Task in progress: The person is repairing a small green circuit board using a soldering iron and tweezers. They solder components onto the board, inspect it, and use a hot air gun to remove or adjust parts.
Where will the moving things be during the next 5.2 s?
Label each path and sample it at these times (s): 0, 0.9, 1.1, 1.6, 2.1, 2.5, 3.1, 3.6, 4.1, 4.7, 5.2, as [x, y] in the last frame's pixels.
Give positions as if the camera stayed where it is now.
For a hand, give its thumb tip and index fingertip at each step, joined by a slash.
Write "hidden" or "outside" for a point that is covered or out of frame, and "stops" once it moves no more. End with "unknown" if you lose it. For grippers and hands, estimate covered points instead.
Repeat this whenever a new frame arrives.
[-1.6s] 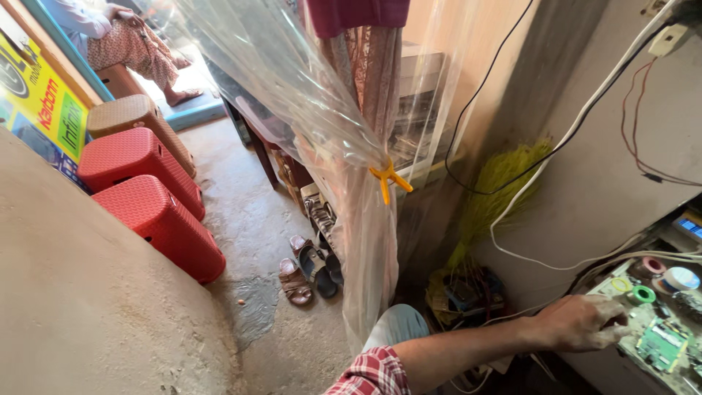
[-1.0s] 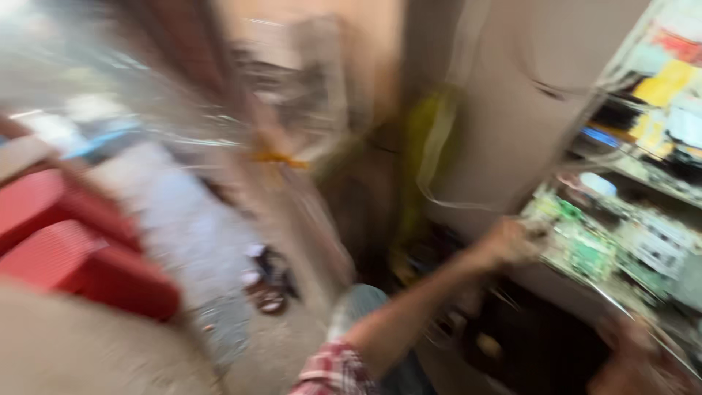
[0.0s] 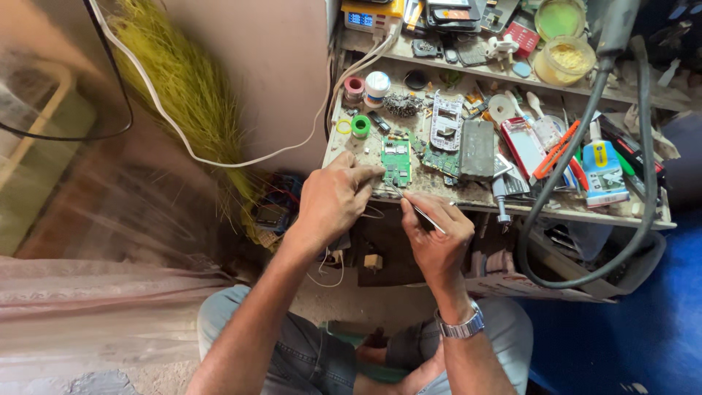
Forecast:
metal tweezers: [423, 214] [399, 221] [399, 223] [399, 223] [511, 167] [513, 161] [498, 138] [478, 126] [479, 125] [480, 122] [479, 119]
white plastic phone frame: [445, 122] [445, 122] [445, 122] [445, 122] [445, 122] [447, 123] [437, 73] [440, 78] [444, 80] [442, 74] [440, 76]
left hand: [373, 182]/[381, 171] [373, 183]/[380, 171] [374, 182]/[380, 171] [372, 182]/[379, 170] [397, 167]/[394, 159] [439, 137]/[416, 141] [420, 100]/[417, 110] [422, 104]/[414, 111] [425, 104]/[415, 112] [423, 100]/[411, 104] [422, 100]/[410, 106]
right hand: [406, 200]/[410, 194] [392, 209]/[396, 203] [390, 211]/[394, 203] [393, 212]/[396, 204] [497, 162]/[503, 154] [501, 153]/[506, 148] [483, 131]/[486, 127] [457, 123]/[464, 117] [457, 121]/[463, 116] stops

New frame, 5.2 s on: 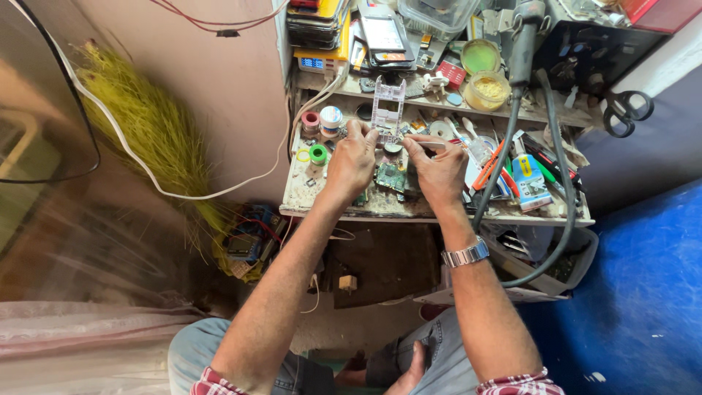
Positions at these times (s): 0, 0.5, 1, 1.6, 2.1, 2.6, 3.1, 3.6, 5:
metal tweezers: [426, 142] [432, 143] [450, 195] [369, 231] [362, 235] [345, 240] [401, 242] [350, 266] [292, 182]
white plastic phone frame: [387, 108] [390, 106] [397, 142] stops
left hand: [376, 128]/[366, 134] [378, 128]/[369, 133] [385, 141]/[369, 151] [338, 196]/[337, 188] [340, 198]/[339, 192] [340, 199]/[339, 192] [335, 200]/[339, 189] [348, 290]/[351, 279] [312, 190]/[309, 188]
right hand: [405, 140]/[410, 136] [419, 141]/[422, 138] [440, 191]/[441, 186] [361, 224]/[366, 217] [354, 225]/[357, 217] [339, 234]/[342, 225] [385, 237]/[390, 227] [357, 291]/[359, 266] [632, 64]/[653, 58]

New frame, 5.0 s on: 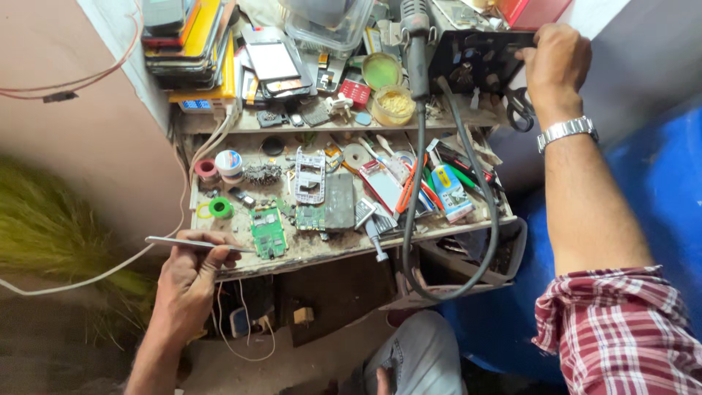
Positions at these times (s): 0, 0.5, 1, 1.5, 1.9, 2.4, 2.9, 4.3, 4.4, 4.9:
metal tweezers: [197, 244] [199, 244] [204, 245] [204, 245] [208, 247] [196, 239] hidden [198, 251] [205, 251] [213, 257]
grey hot air gun: [417, 46] [417, 46] [417, 46] [417, 46] [417, 46] [447, 32] [319, 293] [287, 198] [281, 197] [272, 193]
left hand: [223, 247]/[220, 244] [223, 247]/[221, 243] [227, 249]/[225, 245] [228, 250]/[225, 245] [232, 251]/[229, 248] [209, 238]/[226, 240] [319, 322]/[335, 301] [216, 252]/[212, 246] [222, 254]/[215, 249] [228, 259]/[217, 252]
right hand: [523, 54]/[539, 46] [528, 46]/[540, 48] [465, 90]/[482, 86] [472, 92]/[483, 79] [458, 79]/[476, 70] [439, 25]/[464, 16] [336, 340]/[356, 310] [293, 171]/[312, 157] [278, 168]/[300, 157] [261, 163]/[285, 158]

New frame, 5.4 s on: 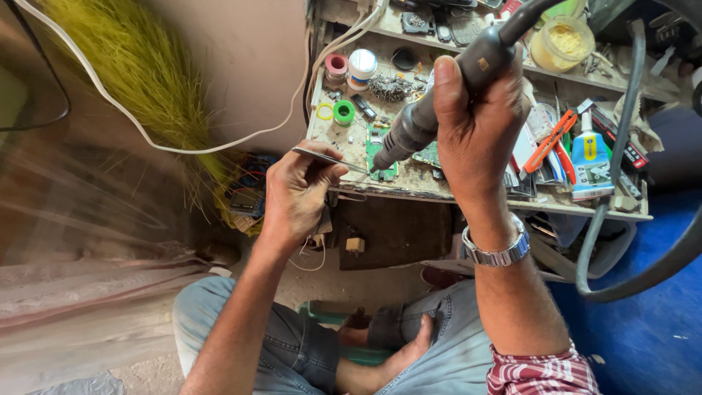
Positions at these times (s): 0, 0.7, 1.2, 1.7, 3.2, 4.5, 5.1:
right hand: [444, 65]/[461, 75] [433, 61]/[453, 71] [434, 62]/[452, 73] [434, 60]/[454, 69] [432, 58]/[453, 64] stops

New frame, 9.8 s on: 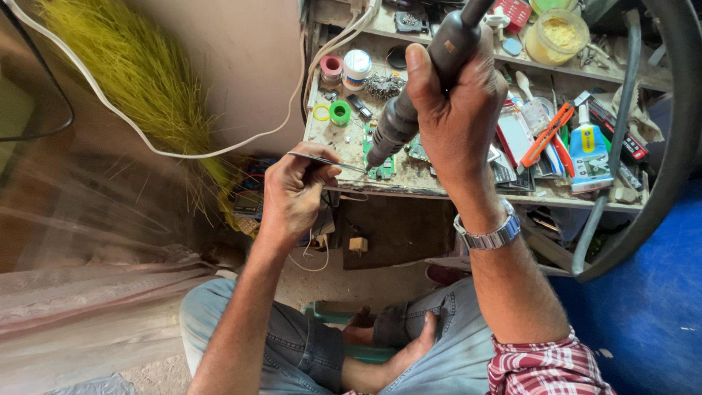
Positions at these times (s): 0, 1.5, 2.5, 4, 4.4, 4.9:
grey hot air gun: [420, 92] [418, 93] [422, 92] [422, 94] [420, 95] [434, 92]
right hand: [412, 53]/[437, 50] [409, 53]/[433, 54] [416, 54]/[441, 57] [421, 53]/[442, 61] [416, 55]/[437, 67] [430, 52]/[448, 60]

